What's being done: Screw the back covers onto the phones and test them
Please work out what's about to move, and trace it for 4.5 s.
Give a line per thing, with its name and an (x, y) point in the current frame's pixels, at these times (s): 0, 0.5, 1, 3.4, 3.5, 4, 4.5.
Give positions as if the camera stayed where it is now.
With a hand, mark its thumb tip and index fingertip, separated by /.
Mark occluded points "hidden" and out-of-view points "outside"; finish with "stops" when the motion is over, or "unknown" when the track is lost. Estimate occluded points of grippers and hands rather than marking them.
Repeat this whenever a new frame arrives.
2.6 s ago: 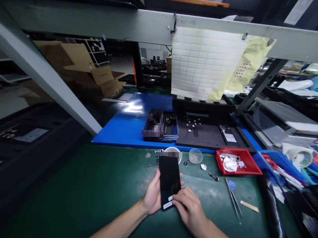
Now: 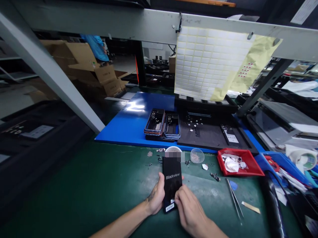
black phone with silver camera rings: (172, 183) (173, 183) (172, 183) (118, 213) (106, 215) (46, 232) (157, 209)
left hand: (162, 171)/(182, 177) (162, 171)/(181, 177) (161, 171)/(181, 177) (100, 200)/(138, 198) (81, 206)/(126, 195) (20, 225)/(77, 189) (149, 231)/(164, 190)

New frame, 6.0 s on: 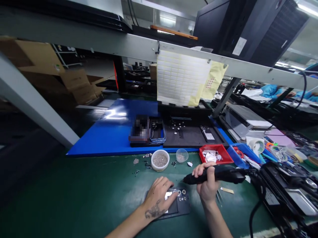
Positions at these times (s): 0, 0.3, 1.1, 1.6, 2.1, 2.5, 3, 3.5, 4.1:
black corded electric screwdriver: (215, 175) (205, 173) (205, 175) (204, 175) (219, 187) (218, 195) (212, 192) (209, 193) (209, 194)
left hand: (175, 191)/(175, 188) (171, 185)/(173, 187) (171, 187)/(173, 186) stops
right hand: (211, 167)/(206, 169) (199, 165)/(198, 167) (203, 167)/(199, 170) (202, 167)/(197, 170) (249, 209)/(208, 178) (242, 208)/(206, 187) (230, 202)/(201, 186) (214, 214)/(198, 186) (194, 193)/(196, 188)

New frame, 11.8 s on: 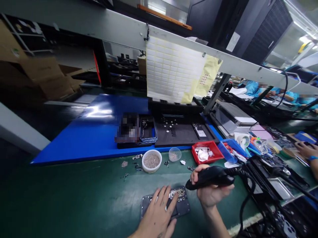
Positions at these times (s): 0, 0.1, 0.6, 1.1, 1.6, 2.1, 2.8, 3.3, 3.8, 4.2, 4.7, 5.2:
black corded electric screwdriver: (210, 178) (209, 176) (206, 173) (205, 175) (209, 176) (205, 180) (202, 173) (201, 175) (205, 182) (202, 176) (197, 175) (196, 176)
left hand: (166, 216)/(178, 194) (167, 217)/(178, 194) (169, 221)/(178, 194) (171, 207)/(178, 194) (169, 204)/(174, 201) (171, 200)/(176, 201) (171, 201)/(174, 206) (170, 198)/(175, 199) (175, 203)/(173, 202) (170, 196)/(172, 203) (169, 199)/(173, 202) (171, 203)/(173, 202)
right hand: (234, 189)/(200, 171) (230, 187)/(198, 170) (217, 180)/(196, 169) (187, 173)/(193, 171) (194, 168)/(197, 172) (190, 173)/(192, 177) (186, 168)/(189, 171) (185, 170)/(189, 174) (190, 176)/(191, 181) (187, 170)/(189, 174) (182, 169)/(184, 173) (180, 171)/(184, 175)

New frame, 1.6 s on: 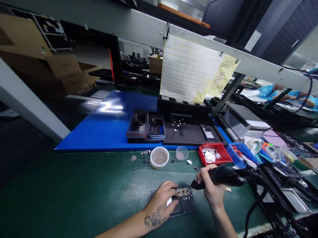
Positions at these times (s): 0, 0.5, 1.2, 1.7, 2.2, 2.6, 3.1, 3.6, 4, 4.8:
black corded electric screwdriver: (219, 177) (215, 181) (211, 174) (210, 176) (215, 183) (212, 177) (206, 175) (205, 176) (215, 179) (214, 179)
left hand: (175, 201)/(181, 198) (178, 197)/(182, 199) (178, 198)/(180, 203) (176, 195)/(182, 197) (181, 200)/(179, 200) (177, 193)/(179, 200) (176, 196)/(179, 199) (176, 200)/(179, 200) (176, 200)/(179, 201) (176, 196)/(179, 198)
right hand: (203, 168)/(205, 173) (200, 173)/(201, 177) (195, 167)/(197, 171) (194, 169)/(197, 173) (200, 175)/(201, 181) (196, 169)/(198, 173) (190, 168)/(193, 172) (189, 169)/(193, 174) (198, 170)/(200, 175) (198, 170)/(201, 176)

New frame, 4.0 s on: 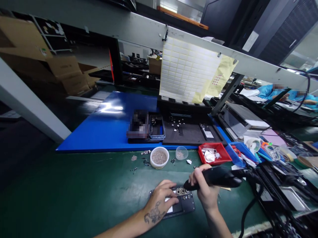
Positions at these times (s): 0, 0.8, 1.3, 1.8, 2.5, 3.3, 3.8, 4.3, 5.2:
black corded electric screwdriver: (214, 178) (213, 178) (214, 181) (220, 184) (221, 187) (221, 190) (212, 187) (212, 188) (212, 190)
left hand: (176, 199)/(179, 200) (177, 195)/(179, 197) (178, 196)/(181, 197) (176, 194)/(181, 196) (179, 197)/(184, 200) (181, 205)/(183, 203) (178, 198)/(183, 202) (181, 205)/(184, 205) (180, 205)/(183, 205)
right hand: (197, 169)/(199, 174) (198, 170)/(200, 175) (199, 172)/(200, 179) (205, 174)/(207, 179) (203, 177)/(206, 182) (204, 181)/(206, 186) (195, 178)/(198, 183) unknown

